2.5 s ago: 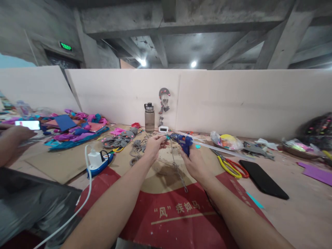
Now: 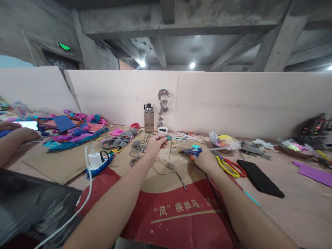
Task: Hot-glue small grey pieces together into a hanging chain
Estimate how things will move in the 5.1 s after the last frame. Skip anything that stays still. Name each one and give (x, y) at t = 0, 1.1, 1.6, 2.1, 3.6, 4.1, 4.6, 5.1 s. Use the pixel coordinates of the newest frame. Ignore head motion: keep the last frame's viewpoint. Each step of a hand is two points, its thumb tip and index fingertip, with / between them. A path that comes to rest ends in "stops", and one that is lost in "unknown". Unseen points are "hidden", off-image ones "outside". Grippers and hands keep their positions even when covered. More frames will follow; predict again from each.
grey cord chain with teal and grey piece: (169, 138) (179, 145) (178, 145) (178, 145) (181, 148) (178, 148) (182, 147) (186, 149)
left hand: (169, 138)/(167, 138) (180, 145)/(179, 145) (177, 144)/(177, 143) (178, 144)/(177, 144) (182, 147)/(181, 146) (180, 147)/(178, 149) (180, 145)/(180, 142) (163, 141)/(161, 143)
right hand: (192, 155)/(197, 158) (181, 148)/(182, 144) stops

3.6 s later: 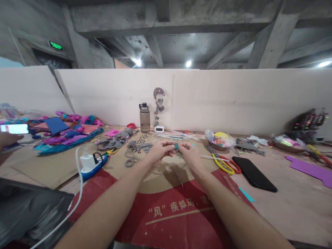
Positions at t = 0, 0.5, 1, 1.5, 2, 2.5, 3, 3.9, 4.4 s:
grey cord chain with teal and grey piece: (176, 147) (174, 147) (177, 146) (181, 148) (178, 157) (177, 157) (178, 154) (176, 154) (175, 153)
left hand: (176, 147)/(176, 145) (175, 146)/(173, 148) (174, 145)/(175, 141) (158, 140)/(156, 142) (165, 138)/(164, 144) (175, 146)/(175, 150) (177, 153)/(177, 154) (178, 153)/(176, 155) (175, 151)/(174, 152)

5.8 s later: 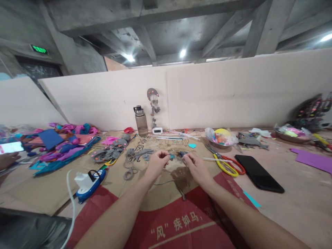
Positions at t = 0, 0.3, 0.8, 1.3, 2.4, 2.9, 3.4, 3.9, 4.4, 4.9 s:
blue hot glue gun: (184, 154) (192, 158) (194, 145) (185, 151) (183, 153) (183, 153) (191, 152) (199, 157) stops
grey cord chain with teal and grey piece: (172, 157) (168, 152) (167, 152) (165, 151) (166, 152) (166, 152) (168, 151) (173, 153) (175, 158) (175, 160)
left hand: (171, 156)/(169, 156) (167, 152)/(165, 152) (167, 152)/(165, 152) (165, 150)/(163, 151) (165, 151)/(164, 152) (166, 151)/(164, 152) (168, 152)/(165, 153) (173, 155)/(170, 155) (175, 156)/(176, 157) (175, 158)/(174, 162)
right hand: (186, 155)/(185, 161) (191, 160)/(198, 161) (194, 153)/(193, 153) (184, 160)/(182, 155) (182, 161)/(180, 154) (183, 162)/(181, 154) (191, 157)/(194, 159) (175, 155)/(176, 152) (176, 154)/(172, 156) (177, 157)/(173, 154)

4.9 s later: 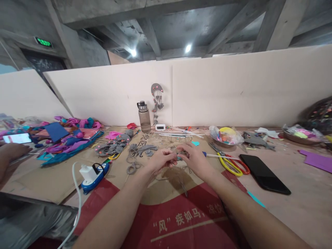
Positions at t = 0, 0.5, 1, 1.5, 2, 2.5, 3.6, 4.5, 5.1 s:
grey cord chain with teal and grey piece: (178, 157) (174, 150) (174, 149) (176, 150) (177, 151) (177, 151) (177, 151) (179, 154) (176, 155)
left hand: (178, 154)/(177, 158) (175, 151)/(173, 153) (176, 150)/(172, 149) (180, 154)/(178, 153) (181, 155)/(178, 154) (182, 155)/(180, 156) (181, 156)/(179, 157) (180, 158)/(181, 158) (178, 154)/(174, 152)
right hand: (181, 154)/(176, 151) (180, 154)/(177, 157) (180, 152)/(179, 155) (181, 151)/(181, 158) (182, 151)/(183, 158) (181, 151)/(183, 159) (182, 153)/(182, 156) (184, 156)/(184, 157) (180, 154)/(179, 154)

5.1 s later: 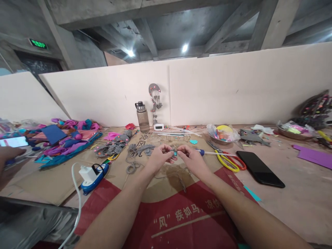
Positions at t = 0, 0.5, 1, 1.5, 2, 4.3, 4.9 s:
blue hot glue gun: (201, 152) (201, 152) (201, 152) (201, 152) (201, 152) (196, 143) (184, 144)
grey cord chain with teal and grey piece: (175, 154) (176, 155) (175, 152) (176, 153) (175, 154) (159, 141) (163, 142)
left hand: (177, 152)/(172, 151) (177, 153)/(176, 154) (176, 151)/(175, 152) (177, 154)/(177, 153) (177, 152)/(176, 155) (160, 140)/(158, 141) (163, 142)/(162, 142)
right hand: (179, 152)/(178, 152) (180, 153)/(179, 156) (178, 152)/(178, 156) (180, 154)/(180, 157) (179, 153)/(178, 153) (193, 151)/(193, 151) (181, 154)/(180, 149)

